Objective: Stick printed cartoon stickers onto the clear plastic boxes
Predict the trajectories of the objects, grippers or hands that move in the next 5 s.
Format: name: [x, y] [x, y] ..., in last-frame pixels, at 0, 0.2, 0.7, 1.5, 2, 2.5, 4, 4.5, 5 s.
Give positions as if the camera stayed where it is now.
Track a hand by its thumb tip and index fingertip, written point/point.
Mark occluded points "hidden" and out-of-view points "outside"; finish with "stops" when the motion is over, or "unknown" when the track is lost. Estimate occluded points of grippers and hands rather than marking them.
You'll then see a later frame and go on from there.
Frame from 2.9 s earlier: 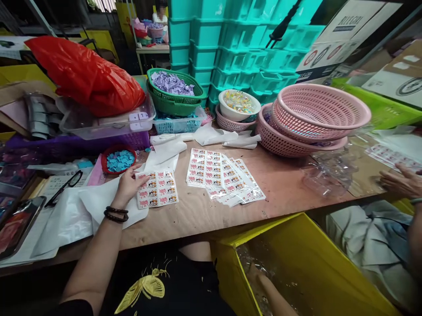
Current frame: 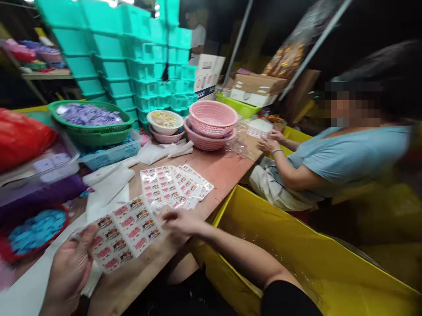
cartoon sticker sheet: [125, 233] [144, 236] [137, 255] [136, 292] [139, 292] [141, 290] [132, 276] [139, 253] [146, 267]
left hand: [104, 220]/[105, 220] [114, 225]/[113, 232] [132, 240]/[131, 236] [125, 254]/[127, 263] [136, 241]/[141, 231] [136, 240]/[141, 227] [147, 246]/[134, 219] [132, 247]/[134, 241] [132, 239]/[140, 245]
right hand: [166, 212]/[167, 213] [162, 209]/[161, 190] [142, 236]/[150, 229] [151, 207]/[160, 205] [145, 215]/[154, 209] [147, 212]/[154, 209] [145, 260]/[142, 235] [145, 247]/[149, 238] [144, 233]/[141, 236]

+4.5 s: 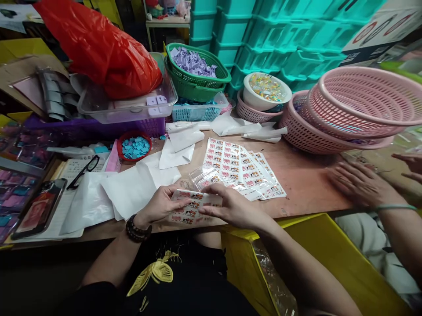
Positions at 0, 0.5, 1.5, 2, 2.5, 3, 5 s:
cartoon sticker sheet: [194, 208] [197, 222] [182, 226] [182, 223] [182, 224] [182, 225] [203, 202]
left hand: [193, 200]/[191, 196] [194, 195]/[194, 202] [188, 183]/[191, 192] [192, 188]/[194, 187] [193, 189]/[193, 186] [198, 192]/[199, 173] [186, 164]/[178, 183]
right hand: [201, 207]/[205, 202] [205, 197]/[201, 196] [207, 168]/[209, 167] [206, 168]/[207, 169] [206, 168]/[207, 168] [202, 170]/[206, 168] unknown

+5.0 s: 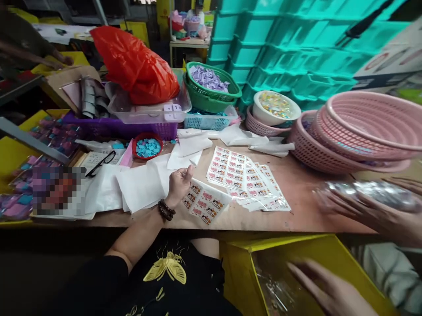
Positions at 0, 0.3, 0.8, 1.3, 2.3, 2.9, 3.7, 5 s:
cartoon sticker sheet: [205, 203] [200, 203] [203, 210] [199, 215] [176, 175] stops
row of clear plastic boxes: hidden hidden [312, 179] [312, 179] [300, 176] [287, 165] [214, 187] [213, 181]
cartoon cat sticker: hidden hidden hidden hidden [361, 178] [326, 173] hidden [210, 207]
left hand: [193, 165]/[184, 182] [184, 168]/[178, 186] [201, 198]/[197, 194] [207, 205]/[199, 205] [207, 167]/[204, 150] [264, 149]/[248, 143] [224, 151]/[223, 148] [207, 212]/[206, 195]

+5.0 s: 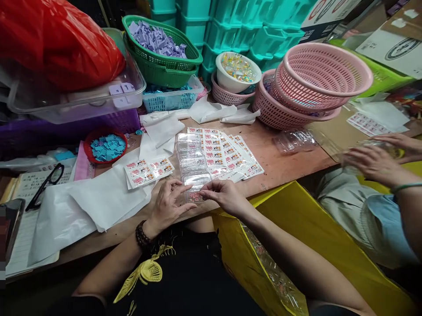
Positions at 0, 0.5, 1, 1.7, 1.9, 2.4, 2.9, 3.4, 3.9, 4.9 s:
cartoon sticker sheet: [149, 171] [149, 171] [149, 171] [149, 171] [149, 171] [151, 168] [151, 176] [144, 176] [160, 184] [144, 235]
left hand: [194, 202]/[190, 185] [196, 203]/[190, 185] [195, 204]/[190, 185] [196, 203]/[192, 186] [194, 200]/[194, 192] [168, 181]/[159, 168] [149, 173]/[139, 166] [132, 169]/[134, 164] [146, 176]/[146, 170] [169, 181]/[176, 188]
right hand: [197, 192]/[201, 196] [197, 192]/[201, 197] [196, 192]/[200, 196] [195, 194]/[202, 197] [194, 194]/[201, 192] [216, 176]/[222, 186] [157, 172]/[148, 161] [143, 169]/[142, 162] [147, 162]/[149, 167] [197, 179]/[209, 183]

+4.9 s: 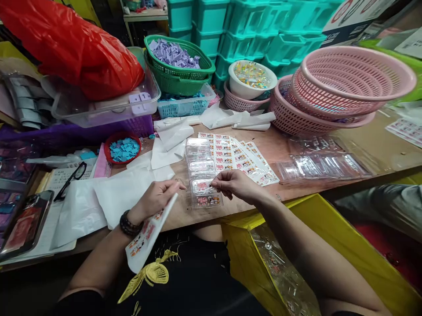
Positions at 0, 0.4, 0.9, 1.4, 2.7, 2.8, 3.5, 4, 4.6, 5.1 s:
cartoon sticker sheet: [150, 233] [156, 233] [157, 234] [162, 231] [176, 211] [178, 212] [179, 221] [188, 230] [176, 221] [177, 212]
left hand: [177, 183]/[183, 190] [185, 193]/[192, 195] [186, 193]/[193, 188] [194, 198]/[204, 185] [172, 192]/[170, 183] [172, 193]/[168, 187] [182, 203]/[178, 205] [189, 214]/[182, 217] [173, 191]/[176, 196] [179, 175]/[188, 170]
right hand: [205, 183]/[217, 188] [204, 182]/[216, 186] [204, 182]/[215, 185] [208, 182]/[214, 186] [187, 199]/[190, 194] [187, 202]/[190, 193] [198, 199]/[207, 209] [206, 210]/[200, 207] [208, 162]/[215, 167] [199, 163]/[208, 168]

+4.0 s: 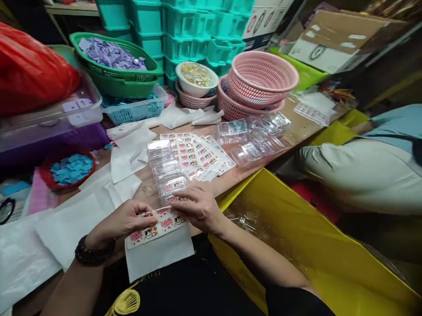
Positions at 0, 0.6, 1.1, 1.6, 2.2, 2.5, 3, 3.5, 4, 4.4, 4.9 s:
cartoon sticker sheet: [158, 237] [145, 233] [148, 223] [150, 223] [154, 224] [154, 223] [160, 218] [160, 213] [160, 220] [155, 204] [134, 187]
cartoon cat sticker: hidden hidden hidden hidden hidden hidden hidden hidden hidden [181, 154] [158, 141]
left hand: [158, 220]/[154, 225] [138, 202]/[142, 206] [143, 182]/[152, 175] [145, 183]/[151, 172] [154, 185]/[161, 169] [154, 185]/[161, 171] [153, 184]/[149, 168] [154, 194]/[156, 187] [157, 197]/[163, 197] [142, 192]/[144, 192] [136, 141]/[141, 145]
right hand: [174, 210]/[169, 209] [169, 163]/[176, 167] [161, 166]/[171, 169] [164, 166]/[171, 168] [164, 166]/[171, 169] [165, 168]/[172, 170] [157, 194]/[166, 186] [159, 198]/[161, 195] [171, 198]/[164, 200] [185, 156]/[189, 159] [159, 139]/[166, 140]

